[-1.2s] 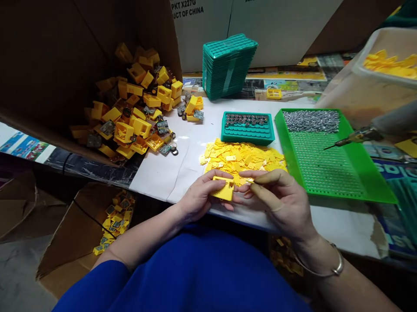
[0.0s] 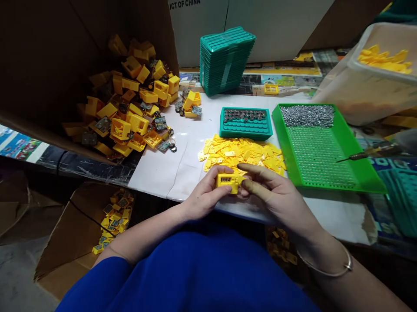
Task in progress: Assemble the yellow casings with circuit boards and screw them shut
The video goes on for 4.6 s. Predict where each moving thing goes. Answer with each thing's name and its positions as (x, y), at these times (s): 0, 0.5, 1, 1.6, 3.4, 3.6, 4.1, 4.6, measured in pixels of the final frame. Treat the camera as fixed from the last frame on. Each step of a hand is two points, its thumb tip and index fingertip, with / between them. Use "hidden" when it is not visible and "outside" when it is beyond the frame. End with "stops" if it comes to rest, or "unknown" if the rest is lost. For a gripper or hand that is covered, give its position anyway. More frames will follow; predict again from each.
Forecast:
yellow plastic casing: (227, 183) (220, 180) (223, 180) (226, 184) (273, 191) stops
small yellow battery cover: (240, 177) (245, 179) (241, 183) (229, 184) hidden hidden hidden hidden
grey electric screwdriver: (396, 146) (396, 146) (396, 146) (396, 146) outside outside outside outside
left hand: (235, 187)/(232, 174) (229, 182)/(224, 170) (233, 185)/(227, 171) (234, 192)/(234, 175) (293, 184)/(280, 189) stops
right hand: (241, 180)/(235, 168) (242, 180)/(238, 172) (245, 178)/(248, 177) (232, 184)/(235, 184) outside outside outside/(406, 147) outside/(403, 143)

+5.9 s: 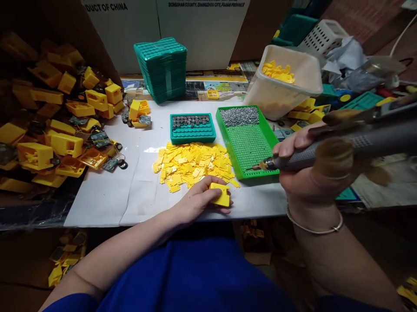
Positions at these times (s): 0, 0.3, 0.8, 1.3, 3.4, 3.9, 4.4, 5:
yellow plastic casing: (220, 195) (222, 193) (222, 193) (222, 193) (42, 283) hidden hidden hidden
grey electric screwdriver: (349, 143) (351, 139) (337, 145) (341, 134) hidden hidden (260, 147) (260, 147)
left hand: (229, 189)/(226, 186) (228, 187)/(227, 186) (229, 186)/(227, 186) (229, 186)/(226, 186) (68, 275)/(76, 266) (120, 149)/(127, 139) (126, 107)/(137, 105) (119, 236)/(122, 223)
right hand: (327, 134)/(305, 146) (306, 140)/(300, 137) (296, 146)/(293, 140) (295, 143)/(291, 136) unknown

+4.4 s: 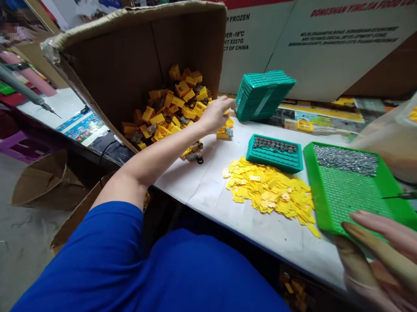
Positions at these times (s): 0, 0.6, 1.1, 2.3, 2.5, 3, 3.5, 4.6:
yellow plastic casing: hidden (193, 192) (194, 189) (206, 190) (216, 200) (225, 208) (228, 207) (239, 211)
small wired circuit board: hidden (206, 176) (206, 175) (220, 173) (230, 180) (242, 200) (240, 197) (247, 198)
yellow casing with dangling circuit board: hidden (210, 160) (217, 137) (240, 133) stops
left hand: (224, 114)/(232, 115) (190, 206)/(199, 197) (188, 196)/(189, 193) (203, 198)/(200, 197) (221, 214)/(209, 203) (227, 225)/(229, 195) (231, 221)/(228, 201) (247, 230)/(244, 205)
right hand: (320, 227)/(348, 225) (224, 177)/(216, 166) (217, 145)/(216, 132) (226, 180)/(220, 176) (243, 191)/(235, 185) (247, 219)/(242, 213) (247, 213)/(248, 213) (247, 215)/(246, 219)

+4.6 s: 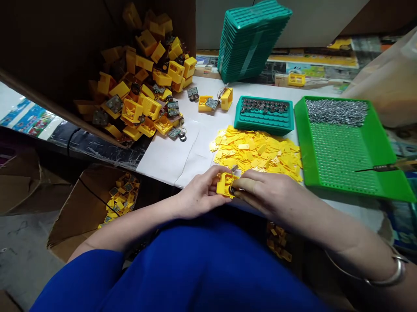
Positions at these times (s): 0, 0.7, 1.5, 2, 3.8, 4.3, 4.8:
grey electric screwdriver: (399, 166) (399, 166) (399, 166) (399, 166) (399, 166) hidden outside
yellow plastic casing: (227, 185) (222, 182) (221, 175) (229, 175) (234, 184) (273, 193) (288, 193)
small wired circuit board: (235, 170) (237, 160) (241, 187) (226, 200) (234, 183) (273, 193) (289, 192)
left hand: (235, 203)/(232, 177) (232, 189)/(226, 171) (238, 179)/(228, 166) (237, 183)/(233, 165) (232, 181)/(241, 173) (272, 192)/(281, 185) (288, 191)/(295, 185)
right hand: (234, 188)/(235, 191) (244, 178)/(246, 151) (254, 190)/(246, 188) (246, 209)/(227, 202) unknown

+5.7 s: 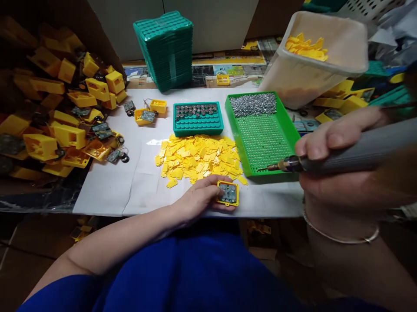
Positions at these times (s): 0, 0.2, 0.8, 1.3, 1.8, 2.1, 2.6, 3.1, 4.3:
grey electric screwdriver: (365, 152) (345, 185) (309, 180) (327, 174) (327, 141) stops
yellow plastic casing: (227, 193) (228, 194) (227, 195) (229, 195) (189, 192) (180, 198) (165, 192) (167, 193) (162, 187)
small wired circuit board: (227, 193) (228, 194) (227, 195) (229, 194) (184, 185) hidden hidden hidden hidden
left hand: (225, 195)/(233, 183) (224, 195)/(232, 183) (226, 195)/(232, 184) (225, 195)/(232, 184) (194, 193)/(193, 184) (180, 198)/(191, 190) (164, 208)/(167, 178) (178, 204)/(172, 178) (168, 203)/(163, 174)

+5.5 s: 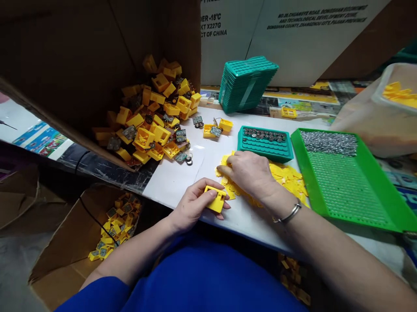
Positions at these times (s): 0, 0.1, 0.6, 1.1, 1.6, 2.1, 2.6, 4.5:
yellow plastic casing: (215, 198) (216, 197) (201, 180) (200, 183) (229, 195) (247, 210) (251, 204) (301, 218)
small yellow battery cover: hidden hidden (224, 165) (221, 169) (269, 195) (262, 208) (255, 205) hidden
left hand: (220, 190)/(221, 190) (220, 188)/(221, 188) (205, 176)/(201, 171) (205, 178)/(202, 173) (234, 188)/(231, 183) (255, 203)/(254, 200) (261, 212)/(260, 199) (327, 217)/(303, 216)
right hand: (222, 164)/(230, 166) (227, 162)/(231, 165) (222, 163)/(222, 165) (218, 169)/(217, 171) (269, 199)/(262, 184) (272, 222)/(256, 218) (261, 208)/(256, 200) unknown

